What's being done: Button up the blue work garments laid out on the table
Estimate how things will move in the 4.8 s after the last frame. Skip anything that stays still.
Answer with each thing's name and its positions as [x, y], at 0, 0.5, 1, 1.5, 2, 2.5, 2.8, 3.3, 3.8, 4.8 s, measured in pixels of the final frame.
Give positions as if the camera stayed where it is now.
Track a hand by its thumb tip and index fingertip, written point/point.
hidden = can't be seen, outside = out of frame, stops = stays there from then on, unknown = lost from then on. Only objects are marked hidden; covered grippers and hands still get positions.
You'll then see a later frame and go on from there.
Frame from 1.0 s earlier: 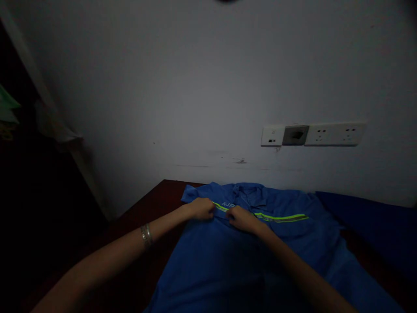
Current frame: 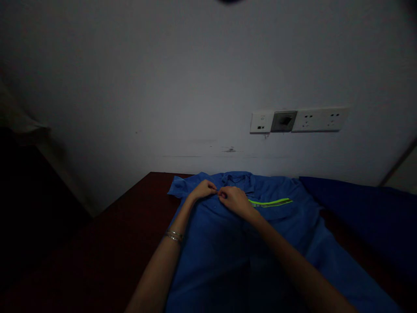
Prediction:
right hand: [221, 196]/[219, 196] [217, 209]/[218, 210] [216, 207]/[218, 208] [219, 199]/[221, 199] [218, 205]/[218, 203] [217, 205]/[218, 208] [219, 199]/[221, 200] stops

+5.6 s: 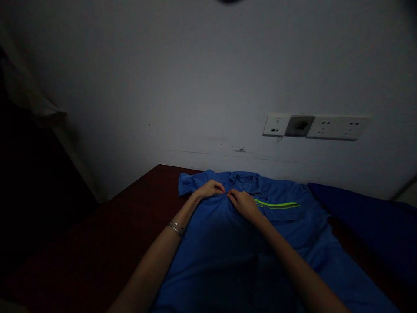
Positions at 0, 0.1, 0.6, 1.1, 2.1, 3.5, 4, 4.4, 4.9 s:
right hand: [229, 195]/[229, 195] [231, 193]/[231, 192] [231, 198]/[228, 197] [228, 198]/[229, 201] [225, 201]/[226, 200] [231, 204]/[230, 197] [231, 203]/[231, 198] [231, 203]/[229, 197] [229, 200]/[228, 198]

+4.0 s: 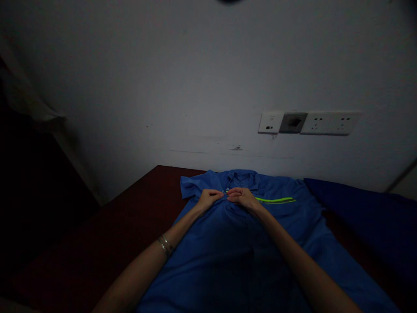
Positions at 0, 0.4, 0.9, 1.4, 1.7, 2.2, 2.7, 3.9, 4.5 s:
right hand: [228, 200]/[228, 195] [228, 199]/[226, 194] [226, 197]/[225, 195] [227, 196]/[224, 195] [228, 196]/[226, 197] [228, 197]/[226, 198] [227, 194]/[224, 195] [228, 191]/[226, 193] [226, 191]/[225, 193]

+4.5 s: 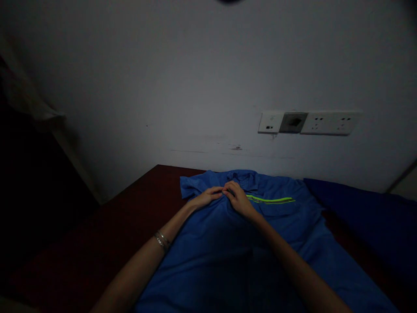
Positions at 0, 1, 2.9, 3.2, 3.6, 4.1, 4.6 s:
left hand: [224, 195]/[228, 191] [225, 198]/[225, 199] [225, 197]/[222, 198] [225, 194]/[223, 196] [225, 195]/[223, 195] [221, 192]/[224, 191] [208, 195]/[205, 187]
right hand: [225, 191]/[224, 193] [229, 193]/[225, 193] [227, 195]/[225, 196] [228, 196]/[223, 194] [227, 198]/[222, 195] [236, 190]/[232, 187] [260, 184]/[256, 182]

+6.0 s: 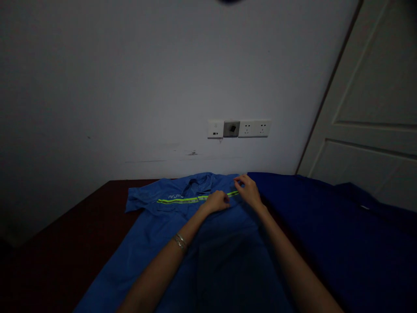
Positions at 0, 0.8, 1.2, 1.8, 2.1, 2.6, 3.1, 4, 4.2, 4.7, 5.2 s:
left hand: [228, 206]/[230, 203] [224, 200]/[226, 198] [220, 191]/[221, 191] [218, 191]/[220, 191] [218, 191]/[220, 191] [220, 193]/[221, 190] [218, 191]/[221, 190] [225, 191]/[227, 192] [225, 191]/[227, 192] [226, 192]/[228, 192] [224, 191]/[226, 185]
right hand: [236, 182]/[233, 181] [235, 179]/[233, 178] [231, 202]/[229, 203] [229, 205]/[226, 204] [228, 205]/[225, 204] [227, 204]/[227, 205] [229, 201]/[227, 201] [231, 197]/[230, 198] stops

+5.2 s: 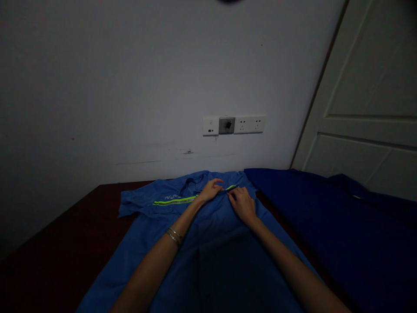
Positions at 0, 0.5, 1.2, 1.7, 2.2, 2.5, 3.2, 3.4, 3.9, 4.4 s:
left hand: [222, 189]/[224, 183] [225, 193]/[228, 185] [224, 193]/[225, 197] [223, 190]/[224, 195] [224, 194]/[226, 193] [226, 194]/[228, 193] [226, 195]/[229, 195] stops

